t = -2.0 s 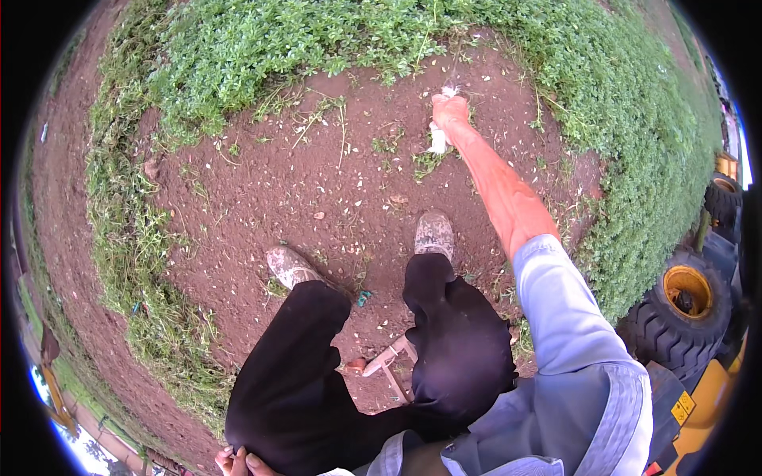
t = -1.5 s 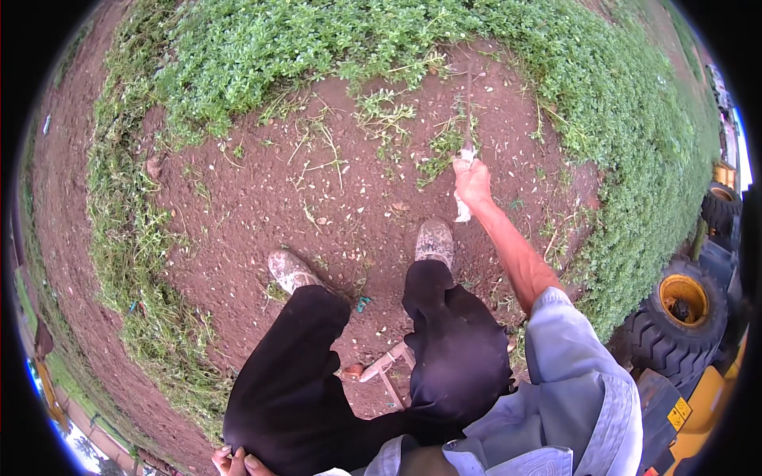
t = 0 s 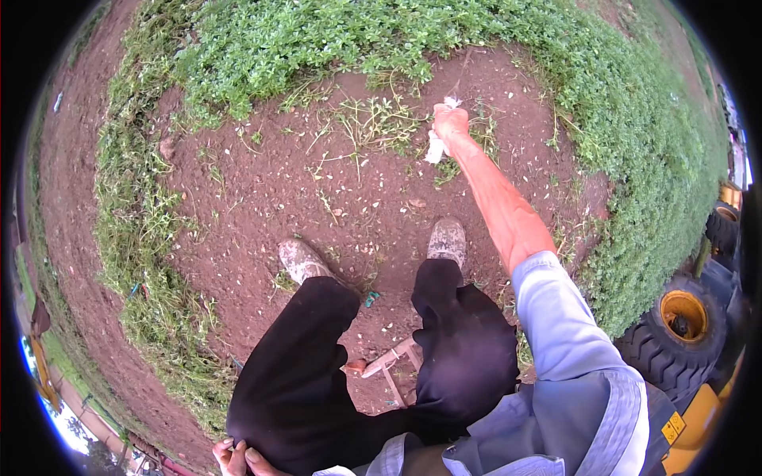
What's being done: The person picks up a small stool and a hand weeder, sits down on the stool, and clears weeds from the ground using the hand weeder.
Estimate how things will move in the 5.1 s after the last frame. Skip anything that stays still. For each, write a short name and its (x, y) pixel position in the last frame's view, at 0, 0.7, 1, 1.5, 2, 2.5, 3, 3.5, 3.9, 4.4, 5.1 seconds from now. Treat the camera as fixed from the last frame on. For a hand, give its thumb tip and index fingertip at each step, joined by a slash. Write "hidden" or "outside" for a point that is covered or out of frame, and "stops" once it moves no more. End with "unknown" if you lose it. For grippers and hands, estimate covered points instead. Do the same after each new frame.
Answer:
hand weeder with cloth-wrapped handle: (455, 93) (427, 109) (420, 195) (421, 124) (434, 185) (419, 107) (447, 104) (385, 193) (385, 119) (415, 91) (407, 75)
right hand: (440, 112)/(440, 122) (419, 134)/(424, 143) (423, 224)/(429, 223) (411, 155)/(416, 161) (433, 208)/(441, 210) (404, 140)/(408, 148) (423, 132)/(425, 143) (390, 218)/(398, 217) (382, 146)/(389, 155) (395, 118)/(398, 131) (383, 106)/(387, 119)

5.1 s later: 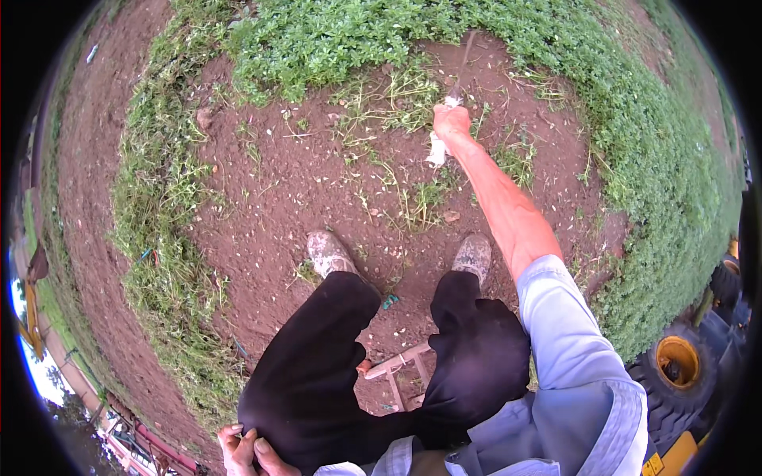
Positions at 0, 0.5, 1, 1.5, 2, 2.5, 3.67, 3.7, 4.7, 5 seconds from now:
hand weeder with cloth-wrapped handle: (456, 90) (462, 97) (409, 131) (373, 191) (392, 162) (343, 150) (446, 126) (445, 139) (510, 164) (514, 247)
left hand: (255, 445)/(248, 434) (248, 440)/(244, 439) (247, 437)/(242, 434) (249, 431)/(242, 427) (249, 444)/(244, 435) (262, 450)/(254, 440) (279, 463)/(269, 451) (279, 464)/(270, 452) (277, 461)/(268, 451) (266, 461)/(259, 452)
right hand: (428, 117)/(430, 130) (440, 121)/(440, 133) (402, 158)/(407, 164) (385, 218)/(387, 212) (396, 188)/(401, 192) (358, 178)/(369, 178) (446, 139)/(452, 160) (446, 155)/(453, 175) (508, 184)/(508, 201) (513, 264)/(512, 278)

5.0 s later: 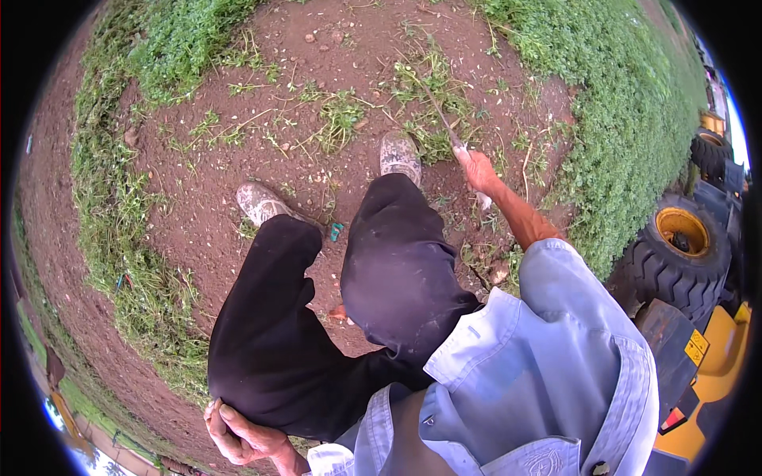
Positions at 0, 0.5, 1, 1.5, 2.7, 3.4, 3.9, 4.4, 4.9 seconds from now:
hand weeder with cloth-wrapped handle: (451, 134) (507, 295) (444, 180) (340, 126) (399, 134) (518, 308) (467, 107) (506, 289) (517, 208)
left hand: (221, 410)/(217, 404) (221, 406)/(217, 398) (228, 403)/(225, 395) (229, 406)/(229, 401) (229, 401)/(226, 396) (222, 400)/(219, 393) (227, 399)/(223, 392) (221, 399)/(214, 389) (220, 398)/(213, 388)
right hand: (456, 151)/(463, 168) (505, 309)/(507, 318) (450, 203)/(457, 208) (353, 142)/(376, 146) (410, 158)/(420, 179) (513, 312)/(515, 315) (471, 115)/(472, 133) (506, 301)/(507, 311) (515, 223)/(510, 235)

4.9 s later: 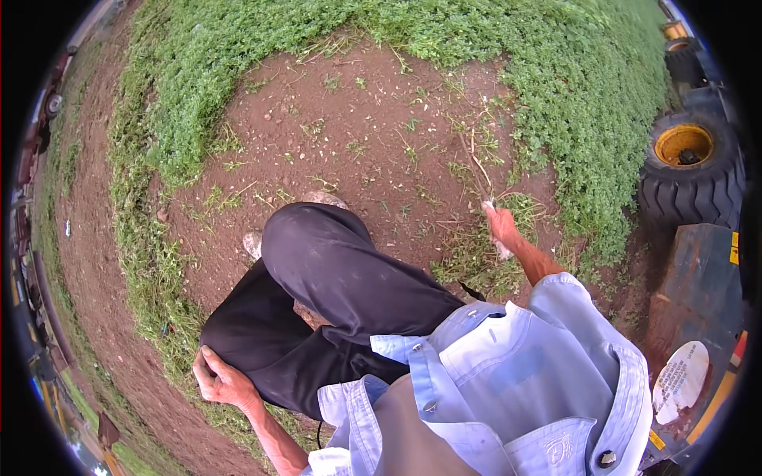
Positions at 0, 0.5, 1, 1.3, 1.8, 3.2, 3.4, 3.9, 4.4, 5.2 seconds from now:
hand weeder with cloth-wrapped handle: (483, 193) (496, 236) (492, 267) (491, 258) (479, 238) (471, 240) (472, 246) (494, 247) (478, 180) (504, 287)
left hand: (203, 349)/(203, 349) (203, 341)/(201, 341) (203, 313)/(199, 311) (202, 323)/(198, 321) (211, 331)/(209, 331) (225, 251)/(221, 255) (248, 231)/(242, 236) (341, 200)/(335, 195) (322, 209)/(319, 201) (310, 204)/(305, 195)
right hand: (485, 207)/(488, 222) (495, 250)/(495, 267) (489, 283)/(485, 298) (489, 273)/(490, 285) (479, 254)/(482, 267) (467, 254)/(468, 264) (470, 264)/(471, 271) (487, 256)/(482, 265) (476, 192)/(474, 205) (503, 293)/(499, 311)

